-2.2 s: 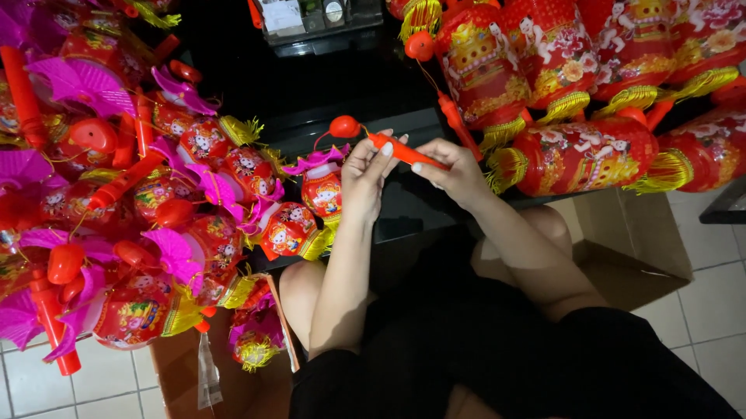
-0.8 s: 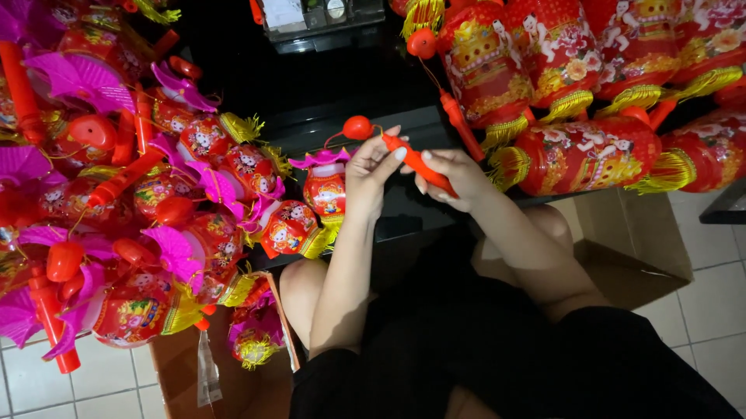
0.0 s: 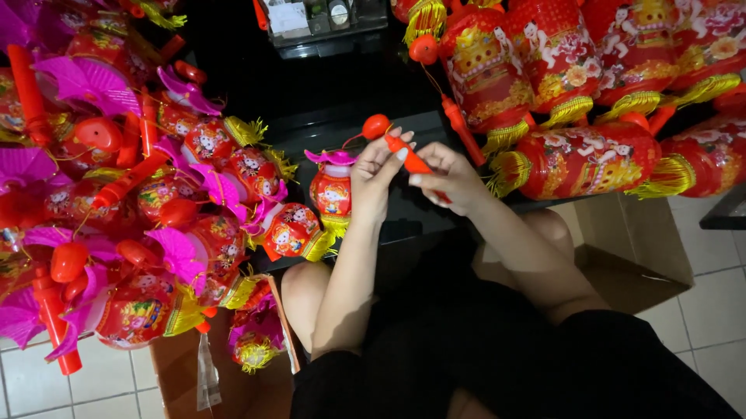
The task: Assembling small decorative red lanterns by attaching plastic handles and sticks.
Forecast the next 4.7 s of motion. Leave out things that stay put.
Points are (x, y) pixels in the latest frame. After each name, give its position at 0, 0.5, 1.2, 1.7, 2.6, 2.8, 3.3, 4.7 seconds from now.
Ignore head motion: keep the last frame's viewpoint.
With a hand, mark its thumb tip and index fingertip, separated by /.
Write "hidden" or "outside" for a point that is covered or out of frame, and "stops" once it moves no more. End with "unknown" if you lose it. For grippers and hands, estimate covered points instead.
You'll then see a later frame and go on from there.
small red lantern with magenta top: (332, 191) (332, 191) (353, 183) (371, 177) (383, 175) (383, 175) (384, 175) (398, 192)
red plastic lantern handle: (416, 166) (415, 167) (432, 147) (438, 143) (441, 144) (440, 144) (439, 144) (442, 164)
left hand: (405, 154)/(398, 130) (404, 150)/(396, 131) (368, 157)/(356, 129) (402, 186)/(349, 142) (385, 160)/(356, 144) (391, 161)/(359, 144) (388, 162)/(358, 146) (383, 196)/(382, 155)
right hand: (418, 171)/(413, 162) (417, 164)/(407, 163) (434, 144)/(426, 171) (438, 139)/(429, 161) (444, 139)/(433, 161) (446, 137)/(432, 162) (443, 138)/(432, 163) (441, 151)/(422, 151)

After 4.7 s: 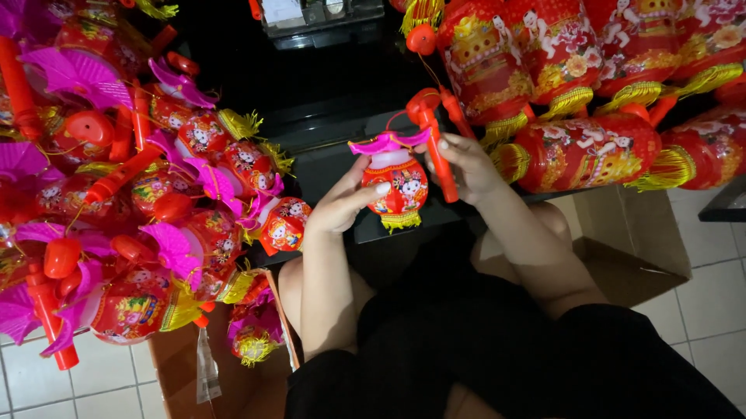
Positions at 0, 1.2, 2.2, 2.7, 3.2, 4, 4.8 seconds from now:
small red lantern with magenta top: (395, 185) (402, 208) (403, 206) (400, 198) (403, 193) (401, 184) (390, 172)
red plastic lantern handle: (439, 157) (446, 175) (443, 175) (443, 170) (443, 166) (440, 171) (442, 165)
left hand: (380, 190)/(379, 147) (389, 208)/(398, 235) (384, 212)/(397, 245) (385, 207)/(399, 234) (385, 206)/(393, 213) (386, 187)/(373, 153) (366, 150)/(406, 162)
right hand: (438, 144)/(420, 144) (460, 216)/(448, 202) (462, 217)/(444, 208) (457, 207)/(442, 195) (454, 203)/(444, 187) (444, 209)/(439, 182) (437, 143)/(419, 145)

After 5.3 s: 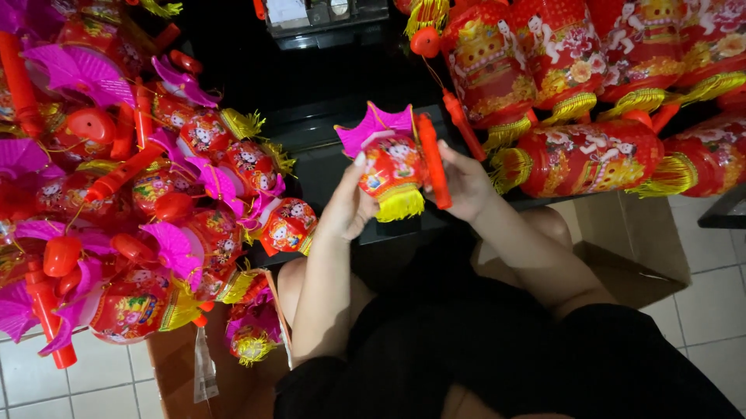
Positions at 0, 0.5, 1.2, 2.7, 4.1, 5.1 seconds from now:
small red lantern with magenta top: (390, 165) (373, 174) (370, 167) (409, 181) (399, 178) (398, 181)
red plastic lantern handle: (434, 161) (433, 151) (423, 162) (447, 157) stops
left hand: (358, 152)/(390, 158) (392, 169)/(351, 170) (388, 164)/(345, 170) (388, 171)/(397, 154) (381, 166)/(386, 152) (380, 165)/(382, 149)
right hand: (439, 138)/(413, 148) (437, 130)/(417, 141) (420, 146)/(417, 153) (450, 130)/(424, 135) (461, 133)/(431, 141) (462, 128)/(433, 141)

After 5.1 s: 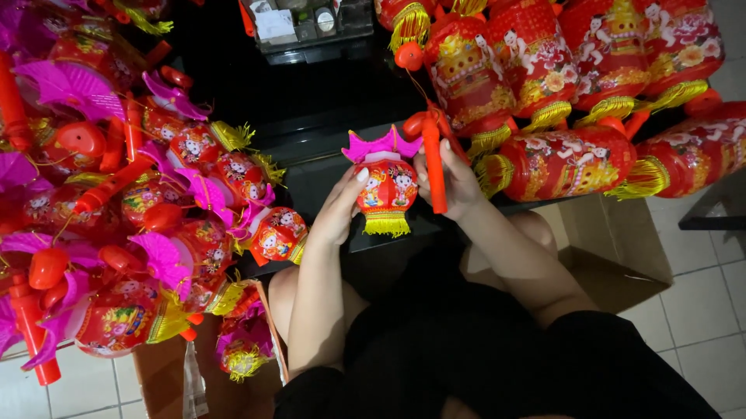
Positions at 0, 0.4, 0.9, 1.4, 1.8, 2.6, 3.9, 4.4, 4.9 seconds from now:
small red lantern with magenta top: (386, 185) (387, 185) (397, 213) (380, 191) (352, 182) (323, 183) stops
red plastic lantern handle: (434, 164) (432, 163) (439, 191) (442, 165) (410, 175) (422, 173) (406, 162) stops
left hand: (370, 172)/(372, 158) (382, 193)/(382, 162) (387, 222)/(392, 225) (388, 241)/(362, 170) (358, 174)/(338, 179) (415, 157)/(412, 147) (384, 162)/(383, 144) (381, 159)/(379, 144) (378, 157)/(379, 145)
right hand: (447, 136)/(420, 149) (444, 142)/(425, 144) (448, 222)/(438, 224) (435, 206)/(425, 176) (411, 156)/(398, 162) (421, 161)/(410, 157) (436, 157)/(436, 180) (427, 164)/(434, 180) (432, 164)/(430, 171)

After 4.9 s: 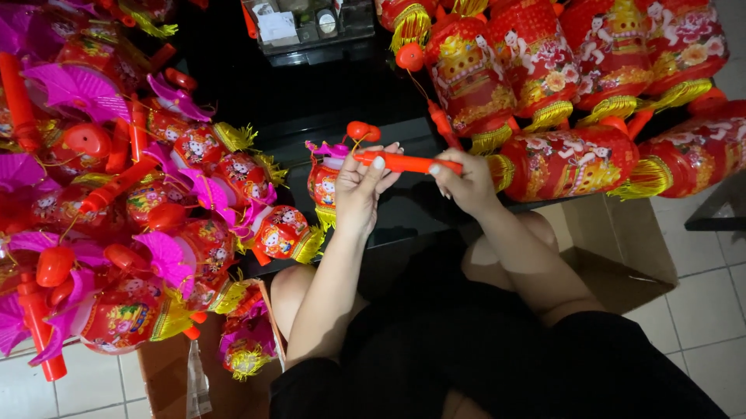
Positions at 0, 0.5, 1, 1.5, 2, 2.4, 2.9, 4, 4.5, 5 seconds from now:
red plastic lantern handle: (408, 164) (410, 167) (404, 189) (397, 164) (441, 138) (392, 168) (403, 143) (383, 174) stops
blue and white battery: hidden hidden hidden (387, 188) (385, 178) (384, 170) hidden (406, 146) stops
blue and white battery: hidden hidden hidden hidden (396, 178) (394, 178) hidden (422, 144) stops
left hand: (381, 159)/(381, 146) (380, 158)/(383, 147) (367, 146)/(381, 148) (385, 150)/(404, 160) (381, 149)/(397, 154) (364, 150)/(381, 151) (370, 148)/(383, 144) (348, 148)/(359, 136) (356, 147)/(359, 135) (351, 149)/(351, 144)
right hand: (434, 166)/(432, 173) (429, 174)/(427, 164) (409, 200)/(408, 198) (390, 147)/(397, 155) (441, 115)/(432, 120) (382, 179)/(382, 153) (402, 157)/(409, 143) (394, 186)/(392, 188) (402, 183)/(401, 173) (393, 183)/(396, 171)

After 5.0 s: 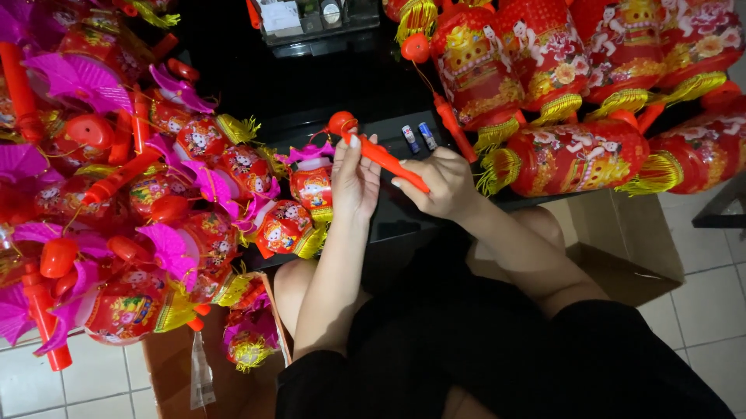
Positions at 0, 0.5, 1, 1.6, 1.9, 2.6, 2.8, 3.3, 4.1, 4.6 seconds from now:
red plastic lantern handle: (389, 163) (384, 155) (383, 153) (390, 155) (392, 152) (390, 151) (389, 150) (396, 151) stops
left hand: (354, 140)/(355, 135) (355, 139)/(354, 125) (348, 142)/(346, 123) (358, 140)/(351, 121) (361, 140)/(355, 120) stops
right hand: (396, 175)/(400, 162) (398, 170)/(399, 160) (399, 167)/(402, 159) (401, 166)/(407, 154) (402, 166)/(407, 152) (403, 163)/(407, 149) (404, 160)/(411, 151) (409, 164)/(420, 156) (417, 159)/(429, 164) (413, 160)/(430, 162)

